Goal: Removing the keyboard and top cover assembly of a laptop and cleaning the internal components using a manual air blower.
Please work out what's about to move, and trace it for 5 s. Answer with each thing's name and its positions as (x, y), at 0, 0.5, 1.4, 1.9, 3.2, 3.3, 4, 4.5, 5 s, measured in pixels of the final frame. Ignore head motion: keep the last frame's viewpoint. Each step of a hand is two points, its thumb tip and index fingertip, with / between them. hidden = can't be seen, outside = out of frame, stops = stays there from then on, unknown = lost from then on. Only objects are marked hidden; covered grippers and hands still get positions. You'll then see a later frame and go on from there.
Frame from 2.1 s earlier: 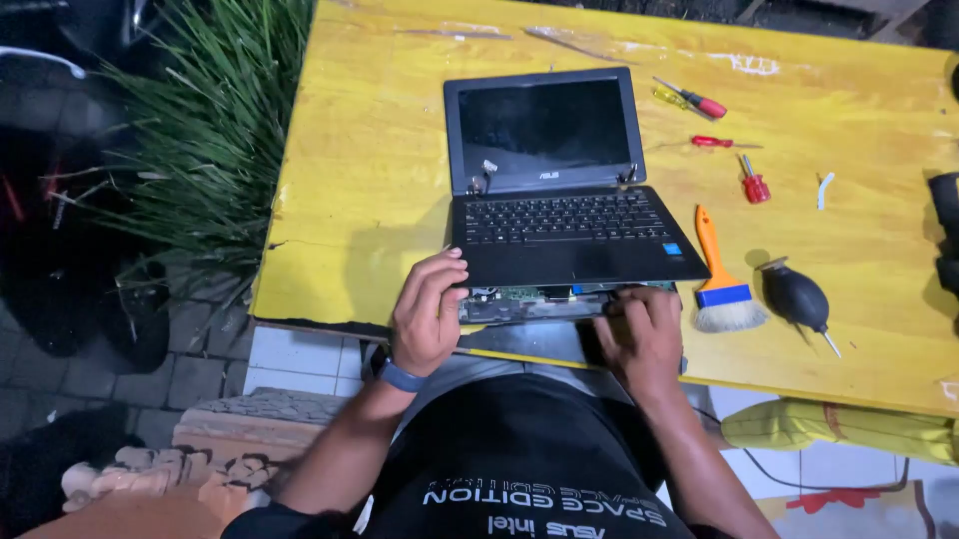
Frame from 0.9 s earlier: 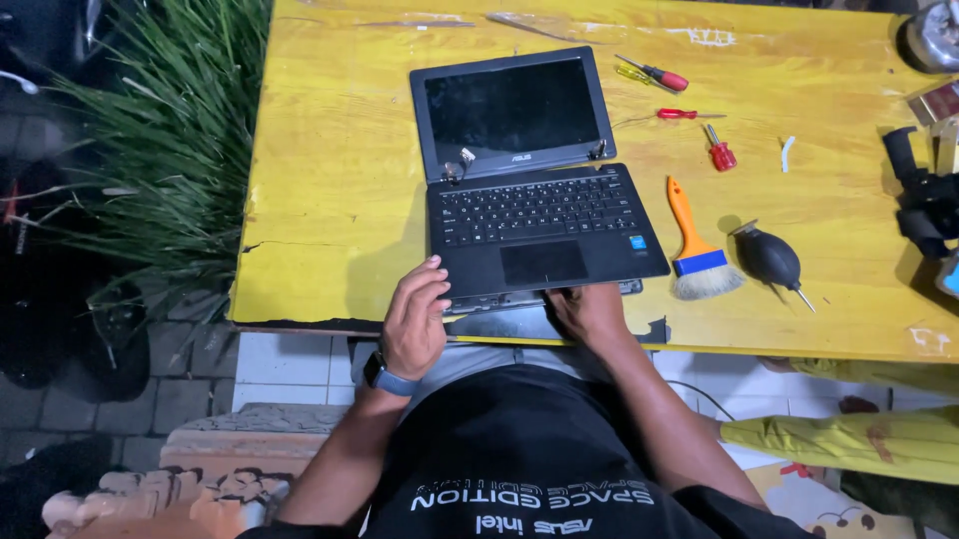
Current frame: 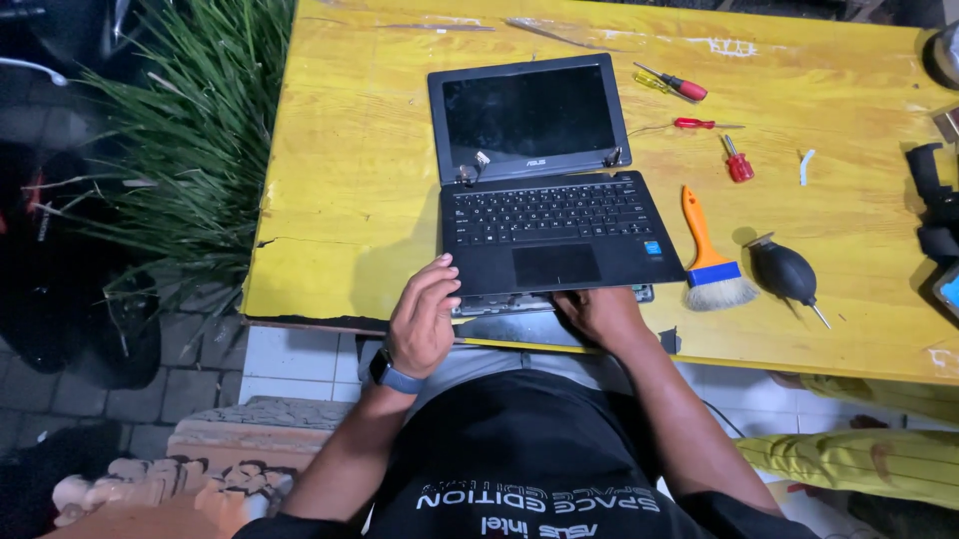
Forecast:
black laptop keyboard top cover: (556, 232) (556, 230) (558, 228) (560, 225) (553, 232) (553, 234) (638, 189) (502, 202) (481, 210)
left hand: (458, 297)/(461, 283) (455, 291)/(459, 278) (455, 290)/(459, 277) (456, 287)/(461, 274) (451, 294)/(454, 286) (453, 299)/(456, 292) (466, 270)/(470, 227) (437, 199)/(485, 167) (438, 184)/(487, 178)
right hand: (550, 294)/(568, 289) (556, 297)/(572, 294) (561, 293)/(569, 299) (555, 295)/(560, 288) (677, 259)/(658, 242) (676, 262)/(659, 244) (802, 265)/(800, 222) (511, 355)/(498, 312) (759, 274)/(765, 244)

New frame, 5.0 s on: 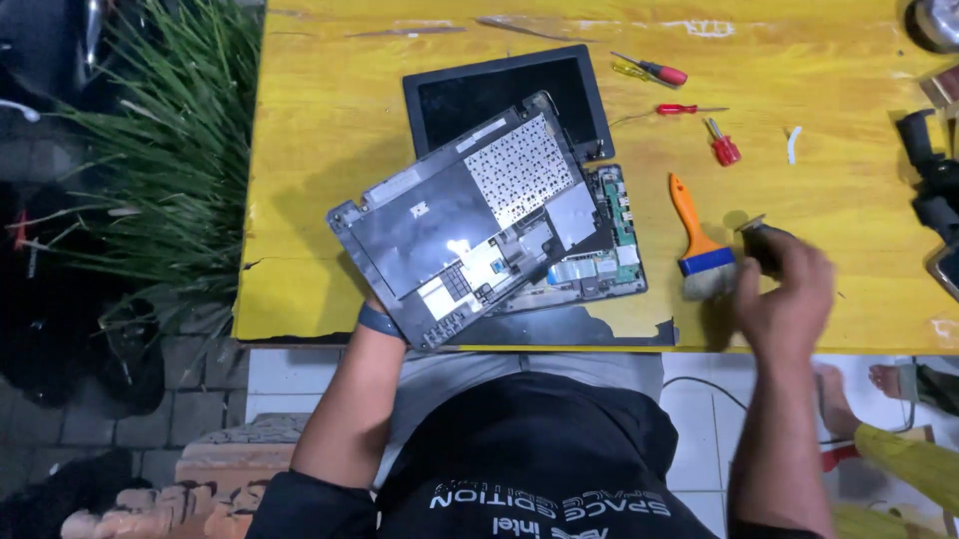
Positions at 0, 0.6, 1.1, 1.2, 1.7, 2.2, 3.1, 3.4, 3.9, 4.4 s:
black laptop keyboard top cover: (468, 219) (471, 239) (473, 234) (477, 232) (484, 233) (485, 235) (491, 236) (507, 231) stops
black rubber air blower: (769, 249) (793, 240) (635, 222) (609, 204) (557, 207) (496, 219) (530, 140) (607, 101) (647, 73) (670, 73)
left hand: (422, 196)/(472, 186) (343, 216)/(409, 193) (349, 222)/(394, 204) (370, 223)/(384, 201) (378, 234)/(394, 225) (389, 230)/(398, 226) (398, 228)/(403, 236) (402, 210)/(412, 196) (411, 214)/(420, 224) (408, 213)/(423, 218)
right hand: (755, 265)/(759, 234) (776, 245)/(805, 226) (666, 187)/(658, 183) (646, 169)/(636, 163) (587, 176)/(584, 181) (505, 184)/(511, 191) (542, 142)/(564, 127) (649, 101)/(651, 105) (662, 75)/(672, 95) (677, 61)/(696, 87)

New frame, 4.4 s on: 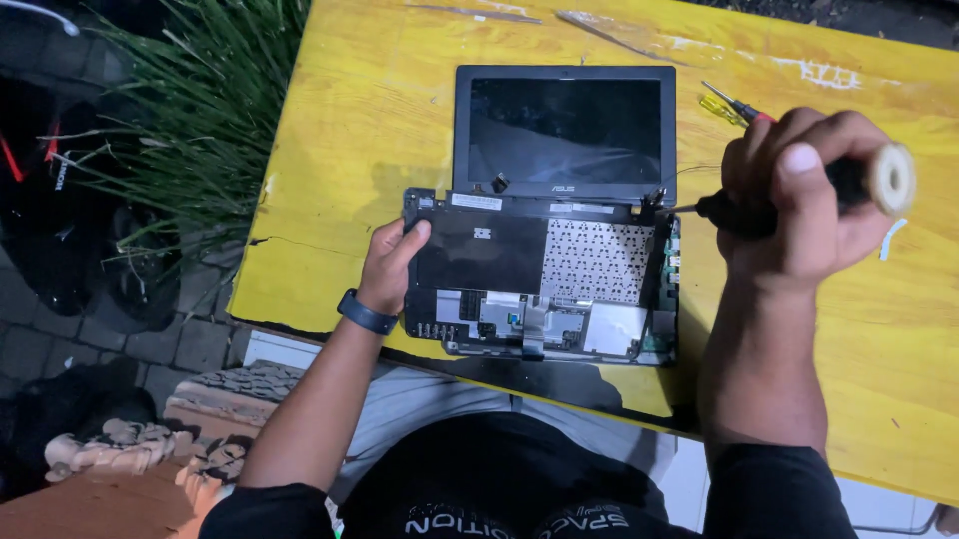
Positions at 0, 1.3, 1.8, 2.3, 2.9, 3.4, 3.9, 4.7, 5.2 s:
black laptop keyboard top cover: (532, 273) (543, 289) (546, 288) stops
ASUS laptop screen lid: (565, 135) (565, 135) (565, 135) (567, 132) (598, 131) (462, 51) (420, 59) (433, 84) (424, 83)
black rubber air blower: (779, 202) (760, 222) (737, 226) (760, 252) (765, 273) (758, 276) (748, 276) (722, 278) (698, 234)
left hand: (426, 223)/(442, 229) (446, 244)/(455, 232) (437, 234)/(427, 214) (480, 183)/(481, 190) (479, 145)/(491, 160) (337, 61)/(340, 72) (312, 75)/(324, 75) (341, 132)/(341, 132) (443, 255)/(427, 228)
right hand: (785, 146)/(800, 181) (817, 178)/(794, 199) (768, 182)/(746, 200) (784, 214)/(777, 231) (800, 233)/(797, 247) (787, 239)/(780, 250) (776, 239)/(769, 253) (763, 238)/(749, 249) (740, 198)/(715, 208)

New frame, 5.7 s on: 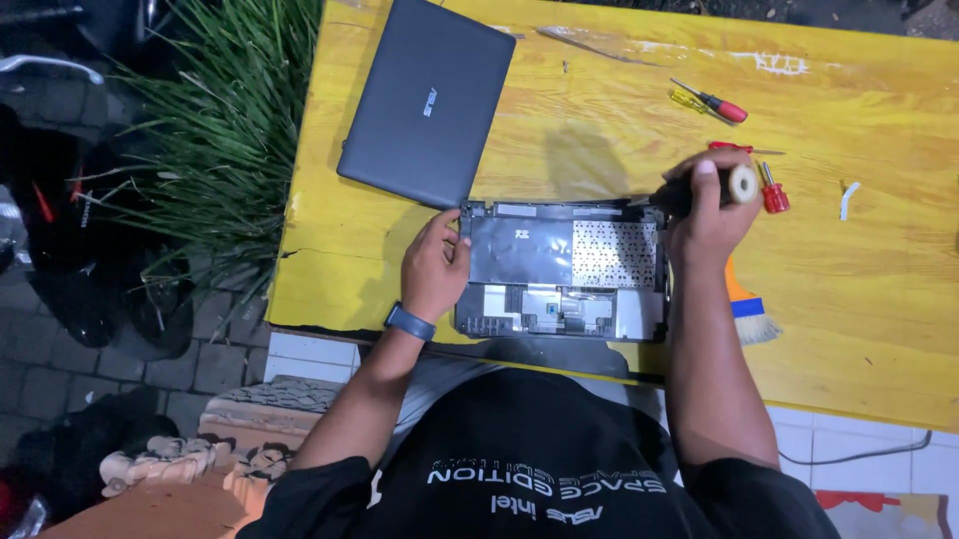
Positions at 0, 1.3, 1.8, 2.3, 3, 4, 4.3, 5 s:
black laptop keyboard top cover: (560, 269) (572, 265) (564, 270) (563, 270) (565, 267) (556, 276) (568, 288) (576, 297)
black rubber air blower: (685, 195) (588, 154) (511, 150) (496, 141) (494, 151) (535, 160) (555, 187) (582, 197)
left hand: (463, 243)/(457, 214) (477, 239)/(470, 210) (476, 239)/(470, 211) (475, 238)/(470, 210) (475, 238)/(469, 209) (463, 250)/(461, 215) (483, 269)/(473, 215) (489, 277)/(480, 215)
right hand: (700, 160)/(691, 173) (596, 111)/(597, 130) (504, 107)/(509, 134) (483, 104)/(499, 131) (478, 124)/(489, 145) (497, 159)/(524, 142) (504, 186)/(525, 175) (535, 176)/(553, 192)

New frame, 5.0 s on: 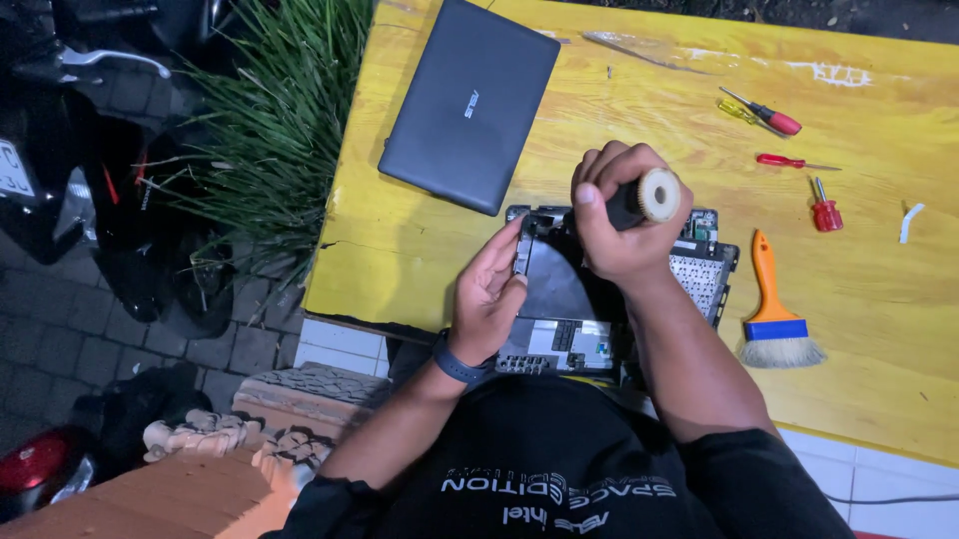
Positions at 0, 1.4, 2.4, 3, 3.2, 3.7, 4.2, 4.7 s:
black laptop keyboard top cover: (608, 305) (621, 271) (601, 269) (594, 276) stops
black rubber air blower: (623, 205) (578, 285) (667, 283) (789, 296) (800, 277) (806, 223) (793, 209) (750, 210)
left hand: (522, 280)/(517, 218) (529, 245)/(527, 200) (509, 250)/(495, 208) (514, 251)/(497, 209) (514, 252)/(496, 210) (514, 252)/(497, 210) (512, 251)/(495, 211) (506, 249)/(494, 208)
right hand: (576, 182)/(594, 198) (560, 261)/(555, 292) (671, 248)/(658, 270) (812, 274)/(793, 277) (844, 241)/(817, 269) (840, 185)/(813, 210) (823, 164)/(803, 189) (771, 171)/(748, 198)

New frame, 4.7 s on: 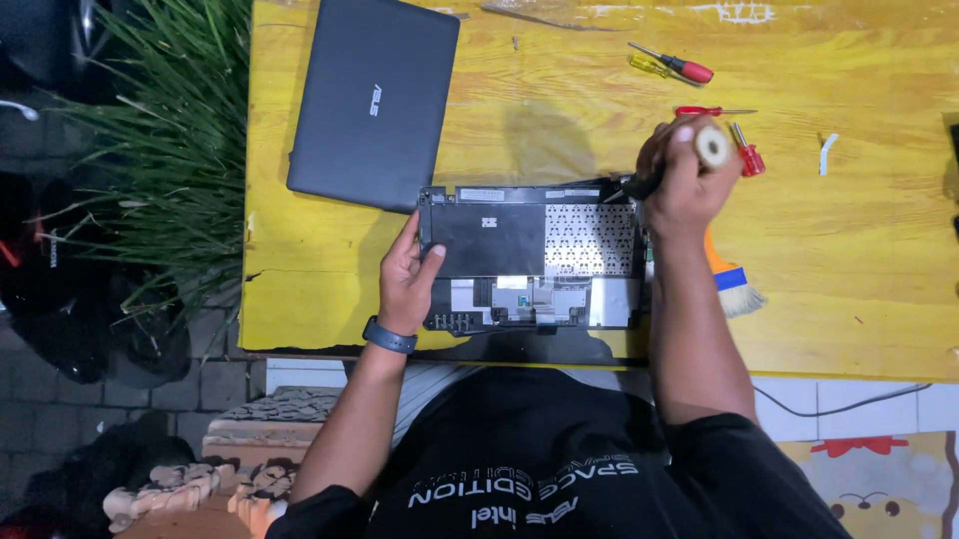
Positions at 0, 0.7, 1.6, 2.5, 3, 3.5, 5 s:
black rubber air blower: (664, 172) (706, 246) (565, 247) (549, 241) (573, 233) (584, 239) (603, 236)
left hand: (437, 249)/(417, 207) (435, 258)/(416, 220) (605, 250)/(589, 176) (592, 222)/(595, 224) (621, 220)/(609, 226) (629, 228)/(632, 214) (648, 222)/(630, 240)
right hand: (677, 130)/(661, 160) (671, 252)/(688, 227) (538, 271)/(573, 174) (837, 282)/(847, 257) stops

